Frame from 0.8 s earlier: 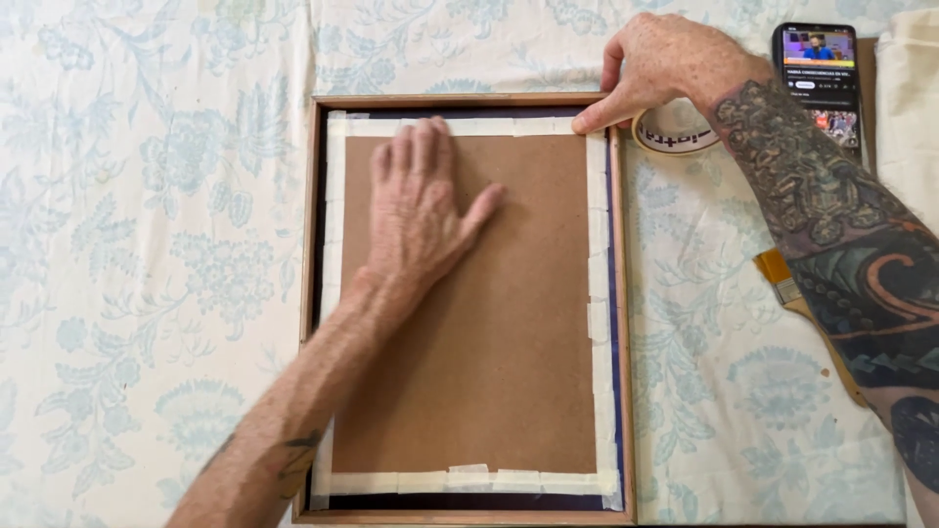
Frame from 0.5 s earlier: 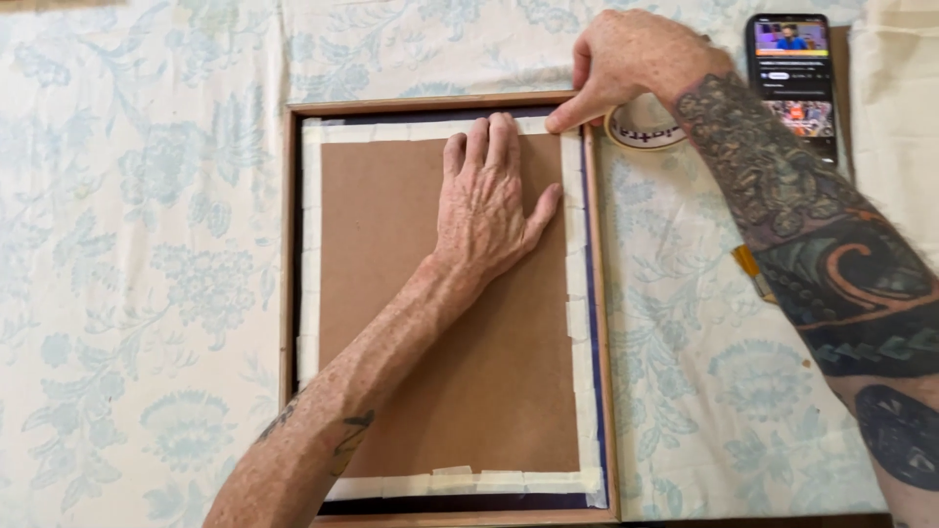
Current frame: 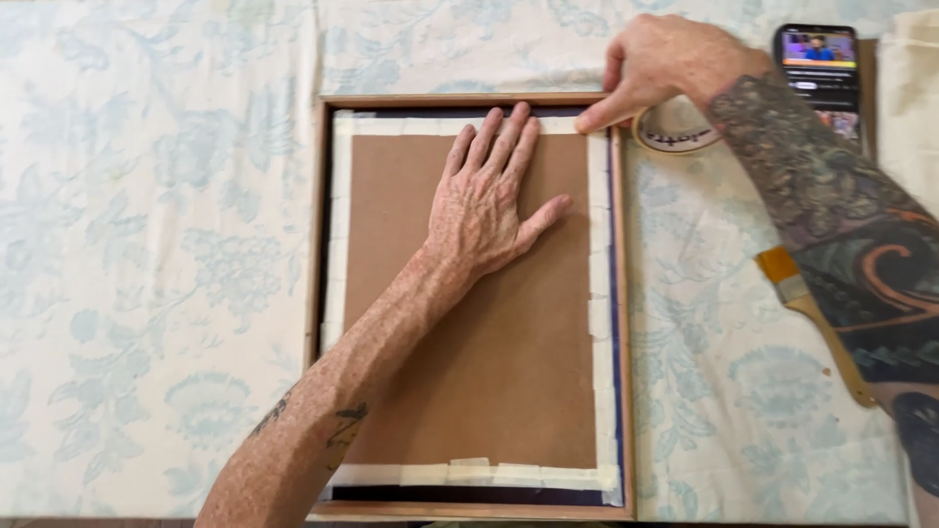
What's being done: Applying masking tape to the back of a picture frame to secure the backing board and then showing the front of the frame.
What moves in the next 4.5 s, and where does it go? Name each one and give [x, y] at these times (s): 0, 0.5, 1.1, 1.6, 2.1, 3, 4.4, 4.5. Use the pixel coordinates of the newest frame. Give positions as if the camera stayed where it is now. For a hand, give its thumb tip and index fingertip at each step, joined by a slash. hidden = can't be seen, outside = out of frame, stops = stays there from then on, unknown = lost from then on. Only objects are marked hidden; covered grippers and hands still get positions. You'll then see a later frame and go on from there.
roll of masking tape: [678, 122] [682, 122] [679, 125] [676, 129] [693, 177] [728, 272] [736, 290] [736, 290]
left hand: [569, 201]/[534, 115] [432, 185]/[372, 115] [587, 176]/[578, 123] [584, 176]/[589, 112] [582, 171]/[589, 116] [595, 176]/[593, 106] [446, 180]/[409, 123] [427, 181]/[382, 120]
right hand: [578, 132]/[617, 95] [582, 130]/[622, 97] [598, 126]/[612, 89] [602, 118]/[610, 111] [598, 117]/[606, 114] [646, 267]/[649, 245] [565, 177]/[566, 122] [566, 177]/[568, 124]

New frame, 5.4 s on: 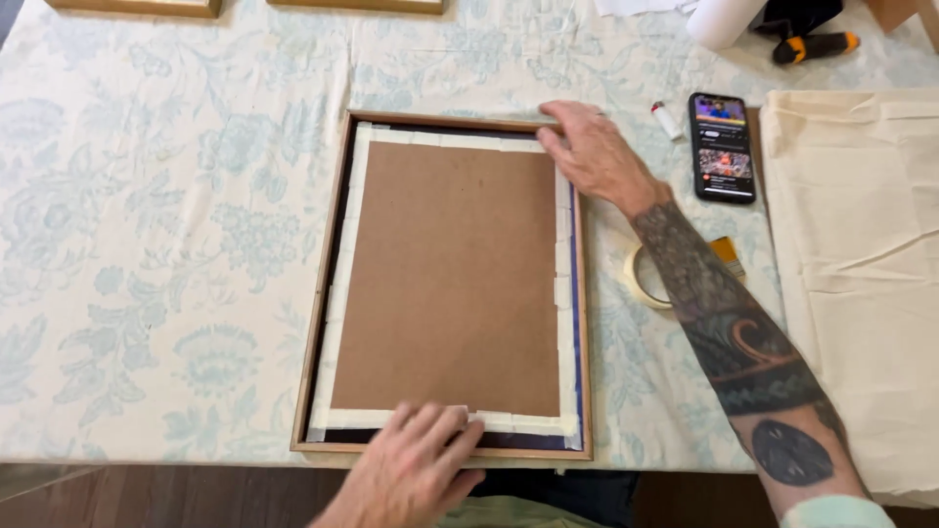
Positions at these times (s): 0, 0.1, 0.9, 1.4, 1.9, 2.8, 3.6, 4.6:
gold picture frame with brown backing board: [453, 276] [451, 273] [449, 333] [474, 372] [301, 200] [398, 234] [396, 235] [408, 273]
left hand: [486, 473]/[481, 422] [477, 462]/[474, 431] outside/[412, 522] outside/[322, 488] [137, 346]/[135, 368] [106, 258]/[189, 272] [100, 273]/[184, 285] [115, 292]/[185, 295]
right hand: [540, 130]/[538, 108] [523, 128]/[521, 113] [554, 156]/[560, 156] [624, 199]/[612, 193] [518, 59]/[471, 46] [599, 125]/[556, 139] [621, 170]/[560, 165] [621, 172]/[567, 190]

